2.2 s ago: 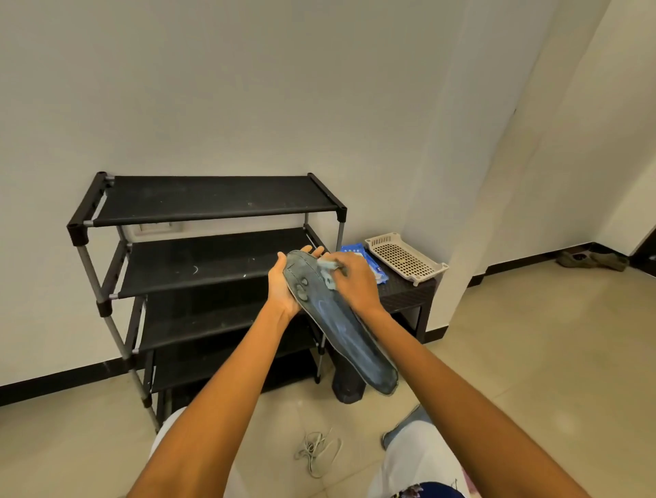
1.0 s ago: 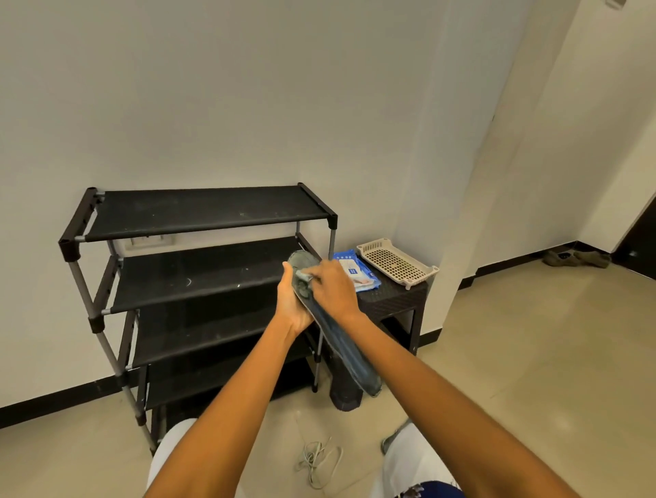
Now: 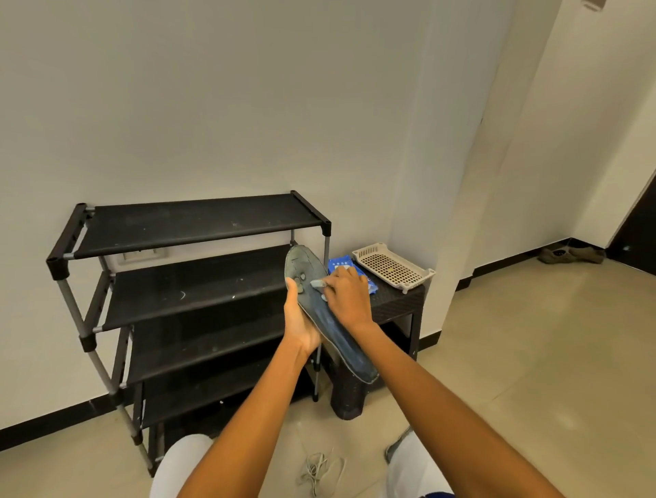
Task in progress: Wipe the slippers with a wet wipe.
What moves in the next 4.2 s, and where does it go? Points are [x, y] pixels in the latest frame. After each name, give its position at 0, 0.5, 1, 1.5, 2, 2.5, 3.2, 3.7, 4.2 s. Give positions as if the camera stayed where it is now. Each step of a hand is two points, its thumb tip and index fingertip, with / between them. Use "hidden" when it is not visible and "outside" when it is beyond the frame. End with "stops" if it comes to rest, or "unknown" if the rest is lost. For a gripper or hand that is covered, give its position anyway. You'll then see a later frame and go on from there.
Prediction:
blue-gray slipper sole: [326, 316] [326, 328] [323, 331] [310, 331] [312, 323] [315, 331] [304, 320] [307, 332] [295, 318]
pale blue wet wipe: [319, 284] [313, 298] [306, 307] [293, 309] [296, 310] [304, 292] [286, 316] [295, 309] [282, 323]
left hand: [292, 276]/[330, 282] [294, 280]/[332, 285] [295, 282]/[332, 289] [283, 280]/[320, 285] [279, 279]/[315, 284] [283, 285]/[320, 286] [275, 294]/[305, 297] [281, 295]/[318, 298] [268, 292]/[308, 297]
right hand: [322, 282]/[322, 284] [316, 298]/[317, 301] [309, 311]/[312, 314] [302, 314]/[296, 306] [306, 327]/[298, 301] [306, 308]/[300, 291] [293, 326]/[284, 313] [305, 316]/[302, 310] [293, 336]/[292, 337]

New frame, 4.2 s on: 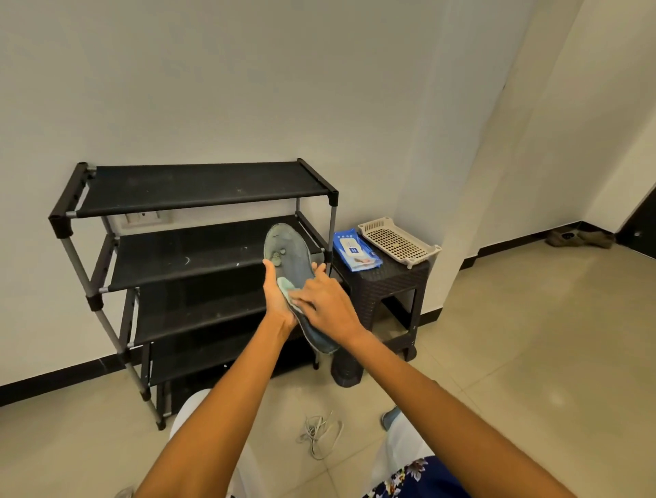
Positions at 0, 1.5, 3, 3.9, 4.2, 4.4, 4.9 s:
blue-gray slipper sole: [298, 284] [310, 281] [304, 269] [308, 265] [317, 261] [313, 262] [317, 253]
pale blue wet wipe: [286, 289] [293, 264] [311, 280] [303, 277] [316, 269] [324, 275] [311, 261]
left hand: [273, 258]/[312, 264] [283, 249]/[314, 256] [284, 255]/[325, 261] [288, 258]/[325, 265] [301, 256]/[333, 262] [295, 253]/[336, 262] [300, 250]/[331, 259]
right hand: [297, 302]/[295, 302] [296, 273]/[296, 273] [317, 285]/[315, 282] [310, 282]/[306, 283] [322, 272]/[320, 274] [330, 277]/[327, 278] [319, 263]/[316, 265]

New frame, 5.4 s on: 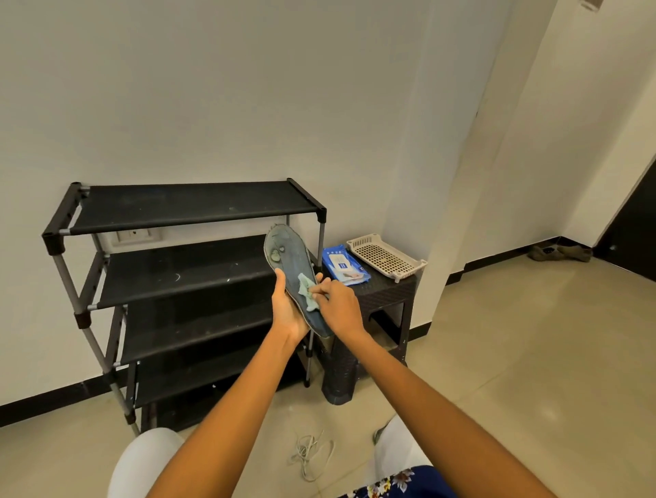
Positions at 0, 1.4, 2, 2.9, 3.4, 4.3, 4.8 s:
blue-gray slipper sole: [297, 279] [288, 281] [288, 289] [303, 283] [292, 289] [314, 297] [303, 297]
pale blue wet wipe: [308, 291] [306, 303] [303, 314] [331, 273] [295, 317] [337, 269] [298, 313]
left hand: [282, 269]/[319, 273] [277, 285]/[313, 290] [277, 293]/[316, 301] [306, 291]/[326, 297] [273, 279]/[313, 284] [308, 289]/[328, 286] [283, 282]/[316, 284]
right hand: [315, 293]/[310, 287] [315, 306]/[313, 308] [307, 312]/[302, 310] [337, 269]/[336, 248] [295, 317]/[293, 312] [335, 274]/[337, 278] [303, 311]/[303, 311]

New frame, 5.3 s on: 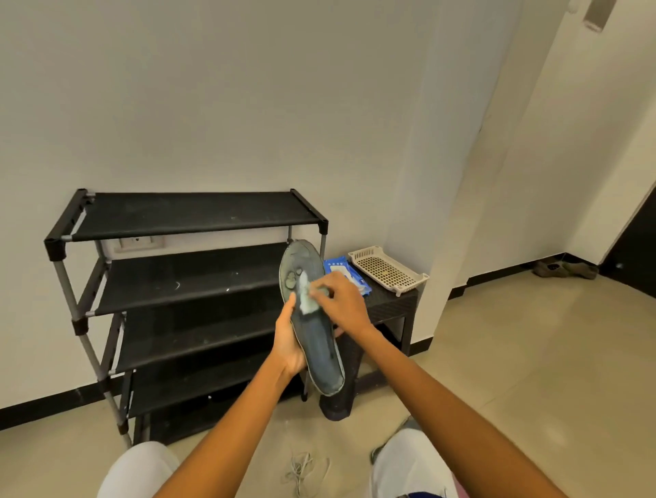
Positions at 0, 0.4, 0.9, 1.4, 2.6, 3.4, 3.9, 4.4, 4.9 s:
blue-gray slipper sole: [313, 319] [306, 316] [308, 321] [311, 321] [295, 328] [290, 324] [295, 314] [300, 312] [296, 305]
pale blue wet wipe: [305, 295] [293, 299] [295, 303] [299, 267] [281, 259] [283, 309] [284, 289] [298, 281] [292, 283]
left hand: [299, 296]/[325, 296] [291, 277]/[318, 280] [287, 283]/[321, 286] [291, 271]/[317, 273] [266, 272]/[307, 277] [254, 274]/[293, 278] [255, 264]/[297, 268] [258, 267]/[299, 272] [276, 278]/[307, 280]
right hand: [311, 290]/[311, 288] [299, 300]/[294, 302] [302, 301]/[296, 299] [305, 270]/[303, 266] [290, 261]/[287, 266] [289, 305]/[291, 314] [291, 291]/[293, 289] [302, 286]/[301, 293] [298, 285]/[299, 286]

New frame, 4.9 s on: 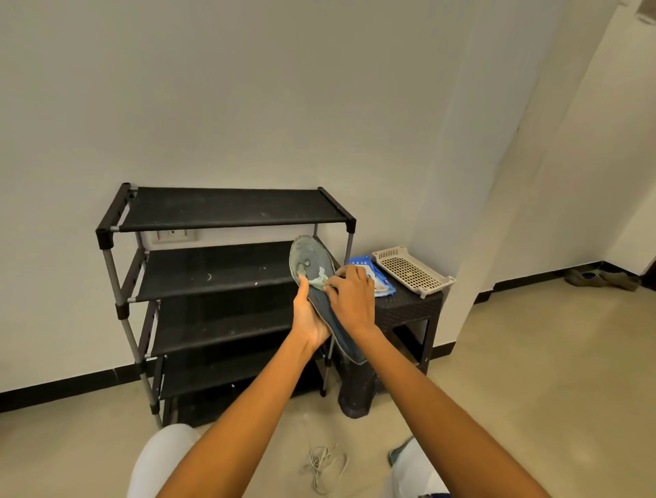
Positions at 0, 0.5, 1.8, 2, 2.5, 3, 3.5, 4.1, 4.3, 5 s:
blue-gray slipper sole: [325, 303] [323, 304] [311, 286] [315, 277] [302, 269] [290, 271] [287, 266] [291, 249] [284, 257] [286, 270]
pale blue wet wipe: [321, 280] [313, 296] [316, 303] [321, 300] [316, 305] [309, 305] [311, 304] [332, 319] [339, 300] [295, 298]
left hand: [306, 276]/[336, 278] [299, 279]/[331, 281] [292, 280]/[328, 288] [296, 273]/[337, 281] [283, 268]/[325, 273] [276, 272]/[315, 274] [274, 271]/[313, 271] [272, 251]/[310, 253] [267, 257]/[301, 260] [268, 271]/[309, 278]
right hand: [327, 283]/[327, 284] [315, 300]/[321, 311] [319, 303]/[322, 311] [323, 304]/[323, 303] [321, 310]/[320, 309] [318, 314]/[316, 312] [316, 306]/[313, 303] [337, 319]/[333, 318] [341, 302]/[342, 298] [302, 312]/[295, 302]

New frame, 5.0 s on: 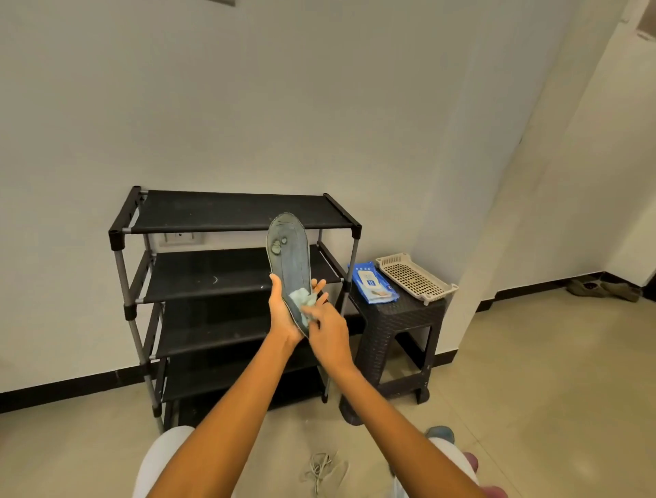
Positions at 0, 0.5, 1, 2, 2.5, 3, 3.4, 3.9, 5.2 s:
blue-gray slipper sole: [294, 273] [309, 293] [320, 302] [329, 311] [333, 332] [347, 331] [344, 326] [333, 331] [337, 341]
pale blue wet wipe: [302, 301] [307, 320] [306, 334] [342, 285] [342, 306] [348, 290] [347, 282] [322, 309] [326, 311]
left hand: [276, 274]/[316, 282] [290, 285]/[331, 298] [299, 295]/[339, 308] [313, 291]/[343, 296] [320, 286]/[347, 293] [332, 286]/[358, 289] [330, 280]/[354, 285] [319, 269]/[343, 282] [323, 281]/[345, 292]
right hand: [309, 315]/[303, 305] [309, 324]/[306, 315] [310, 335]/[308, 332] [330, 315]/[329, 284] [332, 335]/[328, 301] [340, 312]/[344, 278] [349, 292]/[343, 270] [327, 312]/[322, 306] [339, 315]/[329, 306]

